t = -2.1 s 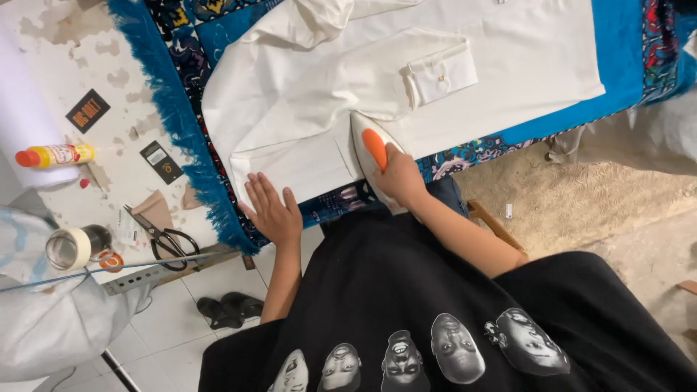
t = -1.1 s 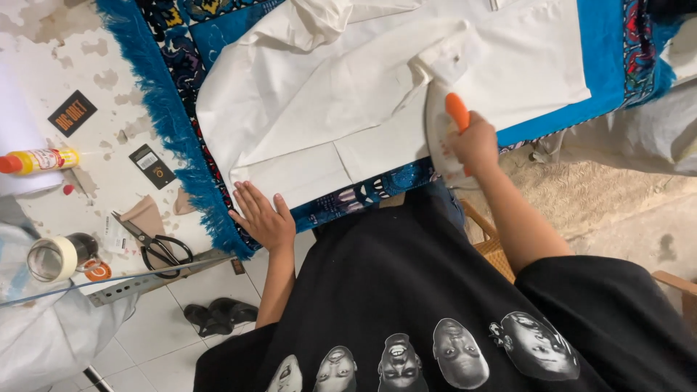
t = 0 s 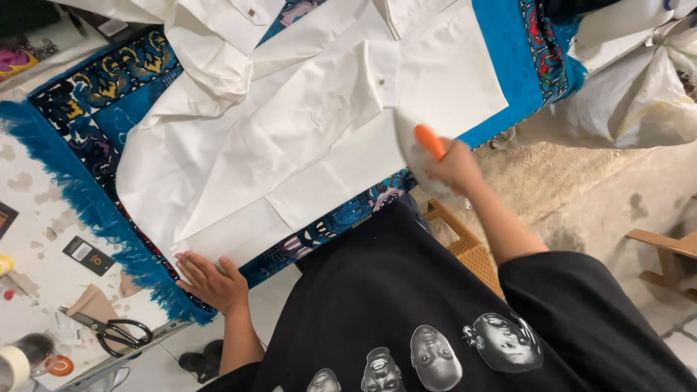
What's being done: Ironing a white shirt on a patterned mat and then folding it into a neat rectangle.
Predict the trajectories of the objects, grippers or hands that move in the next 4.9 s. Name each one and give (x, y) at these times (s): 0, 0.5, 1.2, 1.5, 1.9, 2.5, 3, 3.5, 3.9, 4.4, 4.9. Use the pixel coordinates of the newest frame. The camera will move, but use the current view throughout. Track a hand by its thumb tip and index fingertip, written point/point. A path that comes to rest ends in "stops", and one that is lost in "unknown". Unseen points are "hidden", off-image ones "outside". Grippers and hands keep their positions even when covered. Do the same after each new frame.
white iron with orange handle: (427, 154) (483, 59) (444, 125) (383, 186) (254, 249) (214, 277) (216, 293) (212, 299) (201, 308) (195, 314) (235, 328)
left hand: (220, 257)/(188, 250) (219, 257)/(184, 253) (206, 269)/(171, 272) (188, 287)/(191, 290) (196, 287)/(196, 289) (195, 300)/(192, 298) (199, 292)/(204, 289) (199, 292)/(201, 287) (201, 326)/(200, 325) (210, 334)/(218, 329) (204, 327)/(211, 321)
right hand: (431, 165)/(430, 152) (489, 59)/(494, 53) (451, 128)/(454, 115) (403, 188)/(398, 172) (285, 238)/(279, 225) (250, 260)/(245, 247) (250, 277)/(245, 264) (245, 283)/(240, 269) (232, 292)/(227, 280) (223, 299)/(219, 286) (263, 303)/(255, 283)

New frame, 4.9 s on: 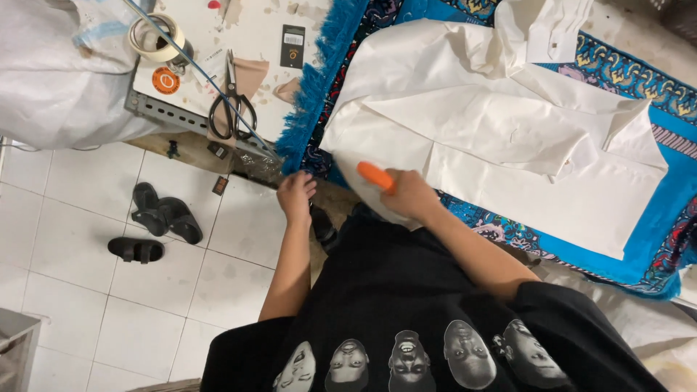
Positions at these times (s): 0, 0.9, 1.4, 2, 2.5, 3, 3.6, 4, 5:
white iron with orange handle: (377, 187) (475, 224) (674, 258) outside outside stops
left hand: (303, 170)/(304, 174) (323, 141)/(308, 147) (439, 180)/(434, 187) (410, 176)/(392, 176) (372, 150)/(358, 149) (331, 138)/(322, 141) (323, 137)/(317, 140) (322, 137)/(315, 142) (431, 144)/(427, 119)
right hand: (387, 197)/(383, 181) (484, 241)/(481, 230) (674, 266)/(685, 266) outside (662, 255)/outside (570, 171)/(582, 183) (623, 196)/(629, 195) (607, 211)/(612, 209) (559, 204)/(574, 187)

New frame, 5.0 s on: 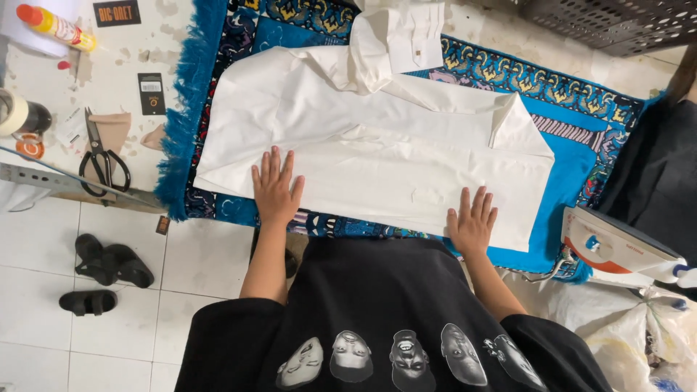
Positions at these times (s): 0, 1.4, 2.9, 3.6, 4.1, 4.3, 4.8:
white long-sleeved shirt: (372, 147) (376, 162) (375, 172) (377, 177) (379, 177) (381, 178) (376, 175)
left hand: (302, 174)/(291, 151) (274, 127)/(277, 126) (278, 210)/(259, 214) (233, 131)/(219, 139) (219, 83)/(212, 93) (228, 88)/(217, 91) (224, 95)/(208, 82)
right hand: (451, 210)/(465, 190) (570, 202)/(565, 197) (486, 209)/(506, 197) (485, 197)/(507, 184) (480, 192)/(507, 181) (480, 190)/(510, 179) (481, 192)/(510, 174)

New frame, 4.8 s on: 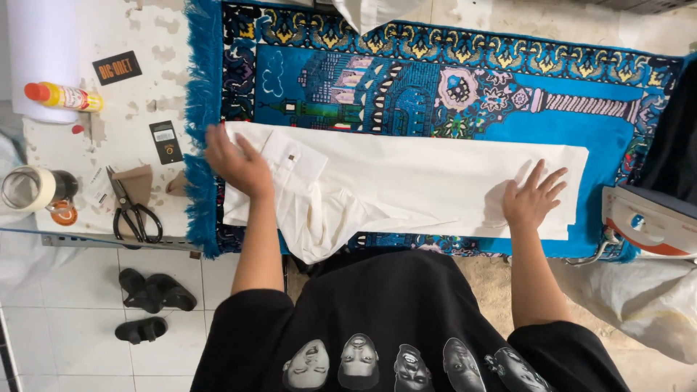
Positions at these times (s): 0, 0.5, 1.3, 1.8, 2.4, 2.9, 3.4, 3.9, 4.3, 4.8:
white long-sleeved shirt: (401, 185) (400, 185) (411, 185) (404, 184) (395, 222) (401, 193) (397, 184) (399, 197) (396, 195) (378, 203)
left hand: (238, 135)/(220, 125) (275, 141)/(236, 128) (308, 193)/(276, 172) (278, 175)/(250, 170) (412, 252)/(415, 248) (283, 172)/(275, 147) (339, 191)/(325, 158) (374, 197)/(377, 178) (363, 161)/(366, 152) (272, 153)/(297, 143)
right hand: (513, 186)/(543, 162) (484, 171)/(494, 147) (520, 195)/(539, 175) (449, 190)/(468, 161) (391, 267)/(392, 196) (563, 207)/(561, 194) (537, 175)/(546, 170) (433, 274)/(426, 261) (500, 227)/(502, 221) (314, 182)/(311, 152)

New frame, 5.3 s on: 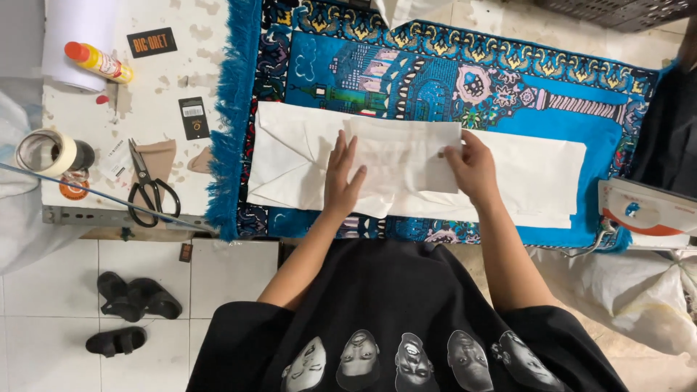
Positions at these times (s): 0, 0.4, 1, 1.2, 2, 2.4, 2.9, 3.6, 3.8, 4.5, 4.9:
white long-sleeved shirt: (414, 169) (418, 171) (425, 172) (425, 171) (422, 171) (417, 170) (427, 169) (424, 167) (424, 168) (421, 170) (428, 172)
left hand: (366, 167)/(356, 137) (385, 197)/(382, 164) (370, 169)/(376, 163) (370, 163)/(360, 150) (371, 137)/(373, 130) (386, 186)/(378, 156) (322, 144)/(326, 133) (397, 145)/(393, 161) (400, 171)/(394, 144) (402, 186)/(402, 160) (341, 161)/(349, 143)
right hand: (447, 150)/(451, 131) (433, 165)/(421, 146) (395, 244)/(384, 237) (396, 250)/(387, 243) (477, 188)/(478, 197) (537, 175)/(536, 173) (373, 203)/(368, 189) (453, 160)/(440, 156) (477, 132)/(458, 127) (529, 167)/(531, 152) (397, 160)/(390, 146)

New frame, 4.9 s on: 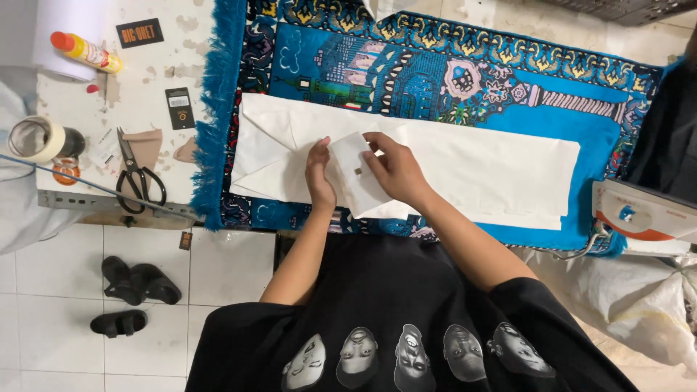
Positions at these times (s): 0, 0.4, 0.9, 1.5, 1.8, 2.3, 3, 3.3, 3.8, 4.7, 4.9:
left hand: (319, 153)/(328, 135) (363, 183)/(326, 153) (401, 217)/(395, 176) (356, 118)/(350, 94) (357, 129)/(348, 116) (353, 129)/(347, 114) (368, 140)/(367, 113) (347, 137)/(342, 108) (280, 99)/(269, 83) (348, 148)/(340, 121) (348, 148)/(336, 121)
right hand: (369, 153)/(363, 138) (405, 132)/(401, 119) (392, 93)/(392, 82) (364, 83)/(372, 49) (369, 133)/(376, 106) (381, 127)/(377, 119) (366, 143)/(375, 110) (372, 153)/(381, 120) (384, 158)/(393, 128) (478, 164)/(489, 148) (521, 188)/(534, 174)

